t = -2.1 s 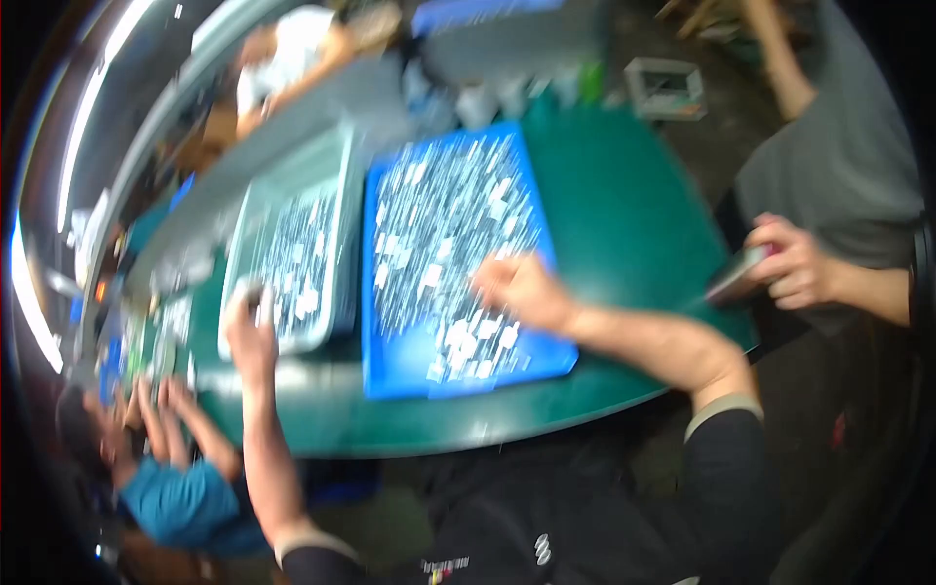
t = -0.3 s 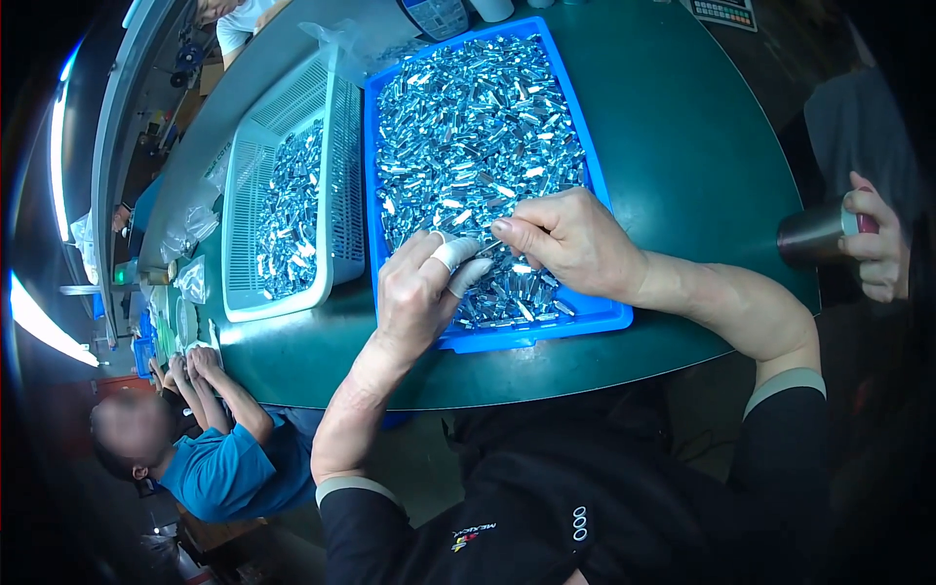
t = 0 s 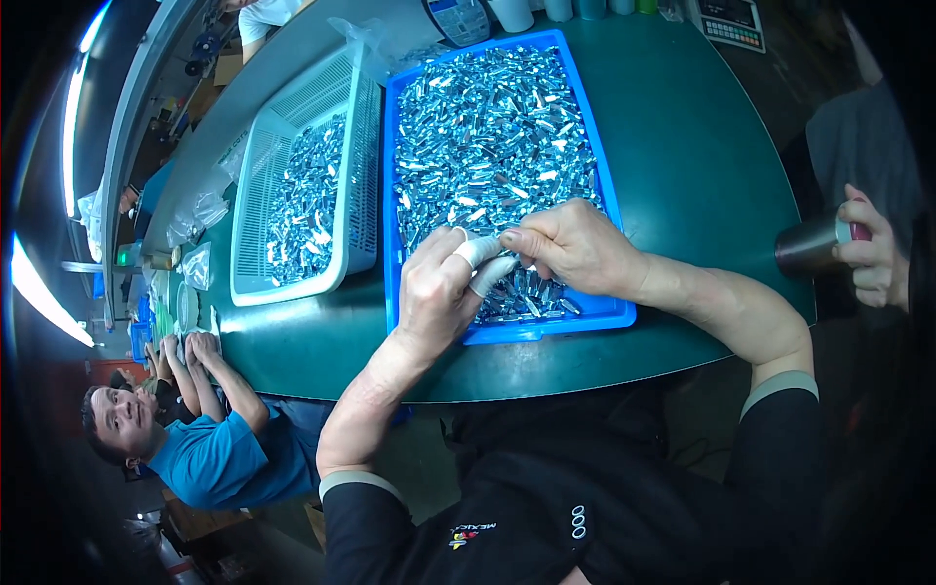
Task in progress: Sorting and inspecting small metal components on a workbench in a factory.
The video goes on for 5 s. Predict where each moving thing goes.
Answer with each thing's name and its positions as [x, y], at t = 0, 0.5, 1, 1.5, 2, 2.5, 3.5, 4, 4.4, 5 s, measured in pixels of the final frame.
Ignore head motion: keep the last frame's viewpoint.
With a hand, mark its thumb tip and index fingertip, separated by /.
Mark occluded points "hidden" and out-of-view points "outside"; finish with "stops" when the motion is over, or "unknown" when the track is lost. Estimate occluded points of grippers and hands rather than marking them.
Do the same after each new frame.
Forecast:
thin metal rod tool: [502, 247] [490, 214] [484, 230] [484, 223] [481, 234] [477, 270] [493, 226] [488, 237] [485, 222] [491, 195]
left hand: [501, 264]/[495, 247] [330, 216]/[315, 195] [423, 220]/[420, 195] [443, 227]/[442, 215] [473, 240]/[466, 223] [390, 195]/[376, 161] [471, 238]/[463, 225] [484, 251]/[481, 241] [477, 239]/[469, 228] [340, 216]/[328, 198]
right hand: [504, 239]/[527, 265] [517, 199]/[530, 238] [509, 215]/[522, 245] [512, 215]/[519, 232] [501, 225]/[516, 256] [499, 263]/[522, 276] [509, 217]/[517, 236] [493, 231]/[518, 266] [495, 223]/[503, 227] [507, 188]/[514, 223]

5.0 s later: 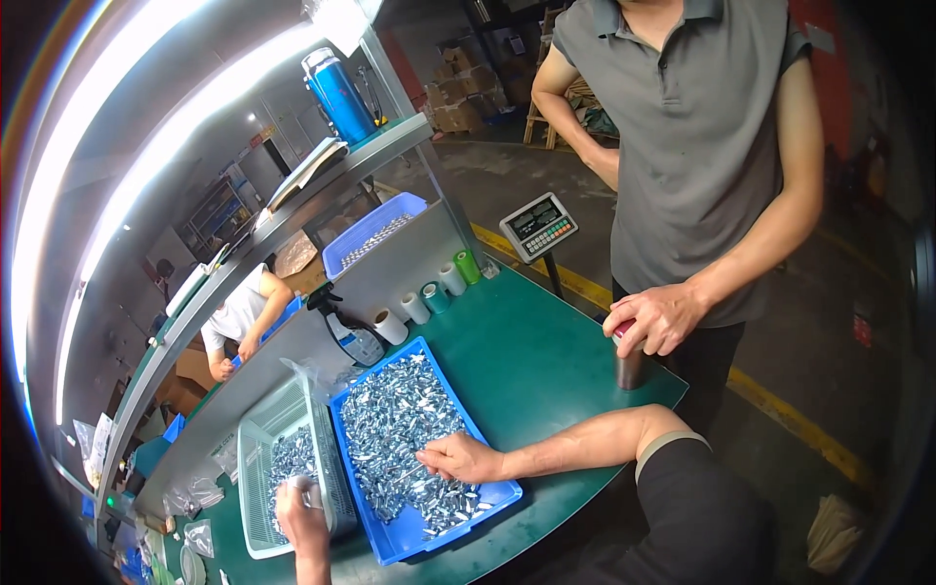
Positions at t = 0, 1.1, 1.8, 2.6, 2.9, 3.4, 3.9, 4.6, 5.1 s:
thin metal rod tool: [411, 462] hidden [429, 481] [416, 481] [412, 482] [415, 477] [425, 477] [416, 472] [409, 472]
left hand: [325, 494]/[315, 482] [409, 482]/[401, 476] [429, 493]/[420, 482] [329, 480]/[320, 464] [396, 481]/[389, 468] [403, 491]/[393, 483] [422, 490]/[415, 481] [355, 484]/[346, 467] [411, 495]/[399, 487]
right hand: [417, 455]/[433, 474] [437, 453]/[441, 457] [434, 474]/[448, 480] [429, 473]/[445, 483] [425, 474]/[445, 483] [432, 474]/[444, 476] [431, 475]/[450, 484] [427, 466]/[445, 478] [421, 466]/[437, 477]

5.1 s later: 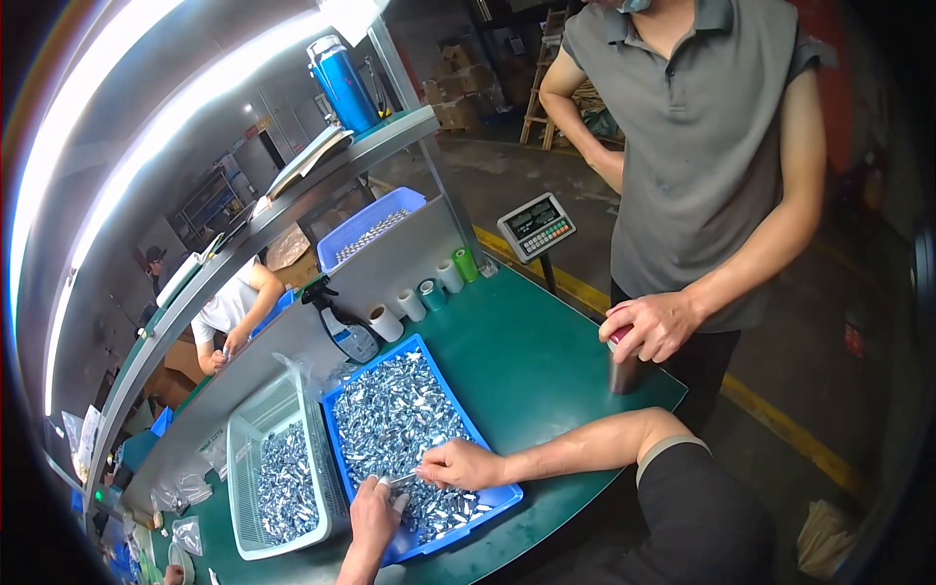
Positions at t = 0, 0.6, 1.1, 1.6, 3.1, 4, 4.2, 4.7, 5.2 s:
left hand: [404, 499]/[392, 491] [396, 478]/[388, 472] [401, 492]/[394, 481] [415, 495]/[409, 483] [404, 487]/[398, 479] [375, 492]/[364, 477] [403, 496]/[398, 487] [396, 488]/[387, 479] [414, 499]/[408, 490]
right hand: [416, 471]/[432, 482] [433, 462]/[440, 467] [433, 461]/[438, 466] [428, 478]/[441, 488] [425, 459]/[436, 471] [421, 448]/[436, 470] [422, 462]/[434, 476] [422, 465]/[437, 474] [423, 472]/[439, 482]

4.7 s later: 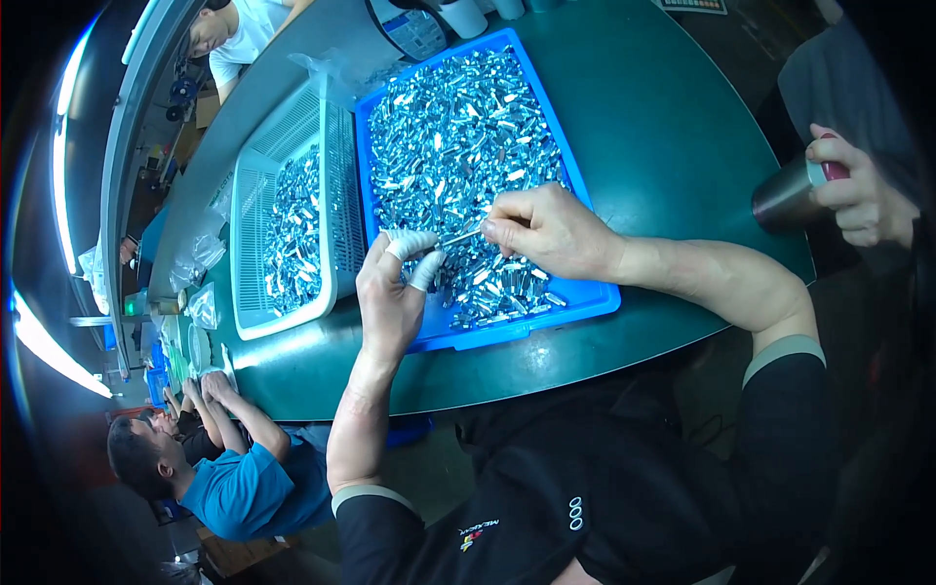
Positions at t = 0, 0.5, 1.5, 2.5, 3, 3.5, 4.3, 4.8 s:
thin metal rod tool: [462, 237] [468, 256] [465, 226] [467, 245] [472, 260] [473, 268] [460, 245] [460, 256]
small shiny metal part: hidden hidden hidden [436, 259] [457, 268] hidden hidden hidden
left hand: [437, 261]/[428, 247] [459, 280]/[455, 267] [419, 256]/[416, 233] [447, 266]/[444, 254] [466, 278]/[457, 255] [470, 283]/[468, 261] [424, 249]/[415, 229] [426, 253]/[418, 236]
right hand: [484, 236]/[501, 252] [483, 247]/[500, 263] [491, 216]/[504, 237] [488, 240]/[503, 249] [488, 254]/[503, 261] [477, 265]/[508, 281] [481, 228]/[498, 258] [482, 248]/[502, 266]

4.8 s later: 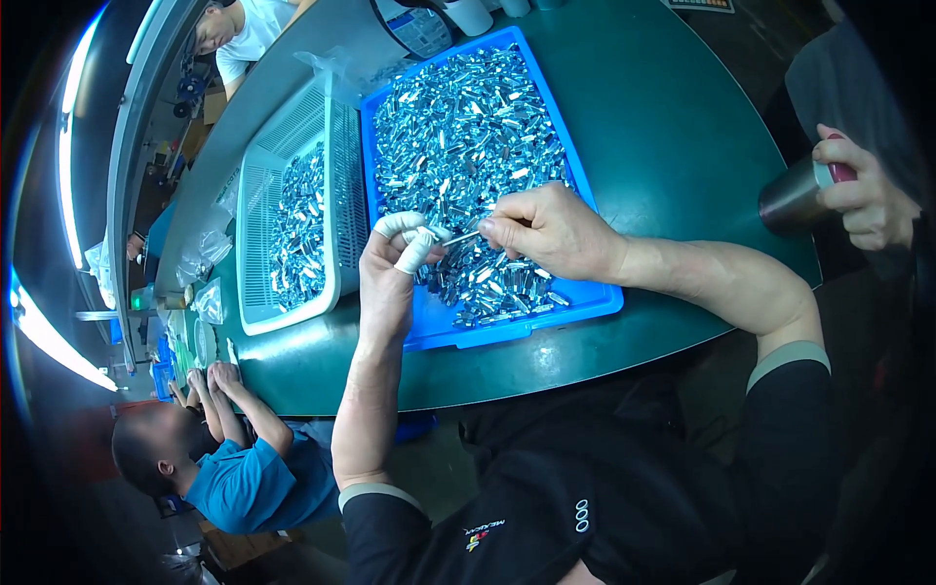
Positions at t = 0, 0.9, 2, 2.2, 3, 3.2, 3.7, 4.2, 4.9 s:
thin metal rod tool: [462, 238] [475, 250] [466, 211] [462, 221] [466, 220] [470, 217] [463, 226] [465, 220] [471, 239]
small shiny metal part: hidden hidden hidden hidden hidden hidden [430, 230] [439, 229] [459, 247]
left hand: [428, 235]/[420, 218] [467, 256]/[463, 246] [436, 221]/[429, 203] [446, 242]/[436, 222] [403, 243]/[394, 230] [329, 228]/[316, 205] [427, 239]/[422, 220] [432, 236]/[428, 218] [465, 256]/[458, 240]
right hand: [484, 229]/[505, 249] [481, 231]/[509, 265] [490, 201]/[502, 232] [489, 211]/[502, 235] [483, 209]/[501, 244] [491, 197]/[506, 236] [484, 219]/[501, 245] [489, 208]/[496, 231] [475, 231]/[503, 263]

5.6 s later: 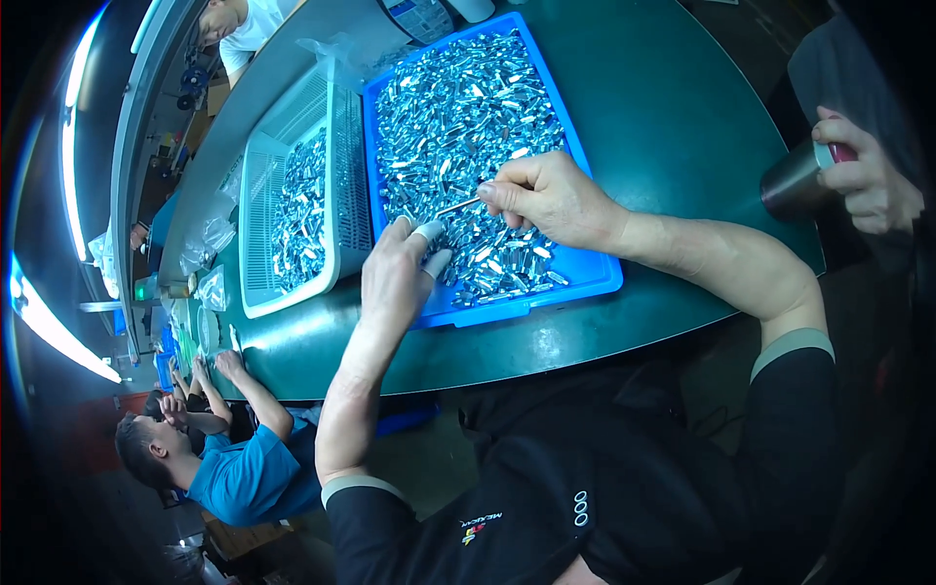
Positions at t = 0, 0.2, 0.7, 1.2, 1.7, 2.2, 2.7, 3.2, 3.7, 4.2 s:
thin metal rod tool: [459, 205] [464, 216] [462, 222] [474, 221] [462, 206] [462, 235] [477, 232] [471, 221] [465, 209] [467, 216]
small shiny metal part: hidden hidden [435, 236] [461, 229] hidden hidden hidden hidden hidden hidden
left hand: [437, 252]/[430, 227] [436, 255]/[436, 232] [431, 238]/[424, 226] [464, 236]/[453, 225] [415, 260]/[409, 231] [450, 260]/[433, 254] [468, 248]/[460, 236] [480, 243]/[469, 229] [337, 225]/[321, 207] [441, 281]/[437, 268]
right hand: [482, 191]/[498, 216] [482, 200]/[501, 225] [482, 211]/[497, 223] [478, 208]/[502, 239] [482, 186]/[502, 221] [480, 221]/[504, 241] [488, 226]/[500, 230] [478, 227]/[502, 246] [483, 185]/[503, 218] [485, 194]/[506, 226]

